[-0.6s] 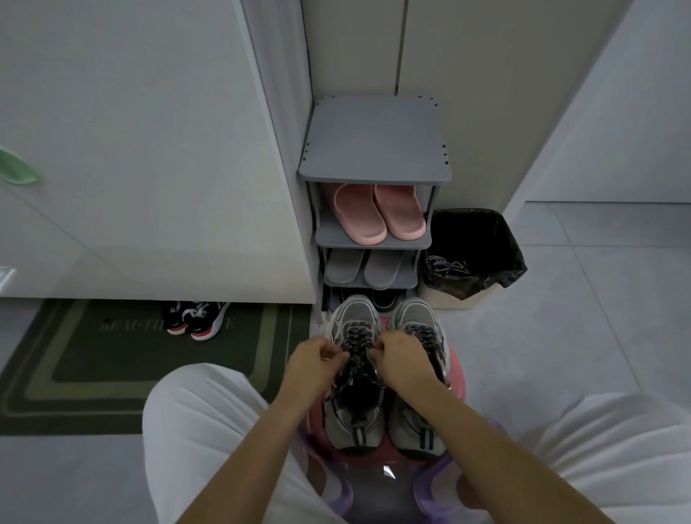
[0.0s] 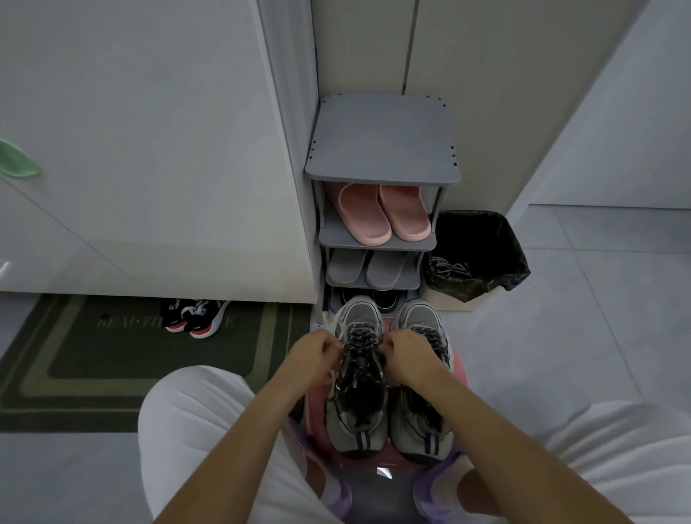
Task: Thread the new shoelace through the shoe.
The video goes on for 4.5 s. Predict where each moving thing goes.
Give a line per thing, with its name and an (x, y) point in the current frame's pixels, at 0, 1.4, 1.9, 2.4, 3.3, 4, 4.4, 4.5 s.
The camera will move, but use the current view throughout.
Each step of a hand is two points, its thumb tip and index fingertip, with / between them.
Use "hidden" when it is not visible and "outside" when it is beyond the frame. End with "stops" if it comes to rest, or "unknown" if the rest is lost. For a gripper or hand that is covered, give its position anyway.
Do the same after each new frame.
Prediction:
left hand: (338, 341)/(340, 349) (344, 330)/(345, 330) (345, 326)/(342, 331) (351, 357)/(353, 337) (337, 396)/(319, 402) (364, 383)/(367, 377) (380, 414)/(372, 384) (389, 434)/(380, 392)
right hand: (385, 343)/(388, 351) (383, 330)/(379, 334) (384, 323)/(382, 332) (377, 359)/(377, 339) (380, 388)/(393, 390) (371, 389)/(374, 395) (411, 396)/(417, 394) (414, 432)/(425, 419)

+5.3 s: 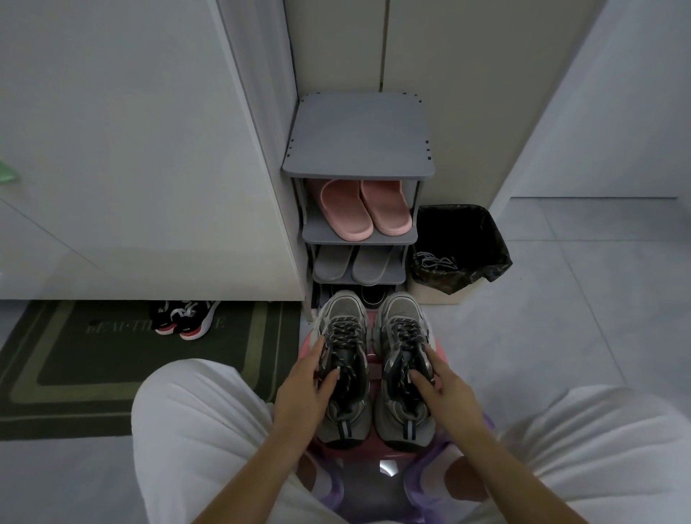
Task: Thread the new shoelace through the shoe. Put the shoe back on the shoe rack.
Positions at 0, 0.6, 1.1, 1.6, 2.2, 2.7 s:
grey and black sneaker: (343, 367) (343, 363) (345, 362) (351, 258) (330, 80) (330, 82)
grey and black sneaker: (405, 370) (405, 364) (407, 362) (439, 261) (418, 65) (392, 73)
dark speckled shoelace: (343, 335) (344, 334) (345, 331) (357, 221) (332, 54) (334, 63)
left hand: (339, 369)/(322, 331) (377, 415)/(320, 344) (382, 412)/(335, 352) (392, 326)/(340, 260) (364, 146)/(309, 73) (358, 114)/(321, 68)
right hand: (410, 370)/(422, 339) (376, 419)/(423, 362) (380, 405)/(408, 371) (392, 322)/(429, 289) (375, 137)/(417, 94) (366, 110)/(398, 95)

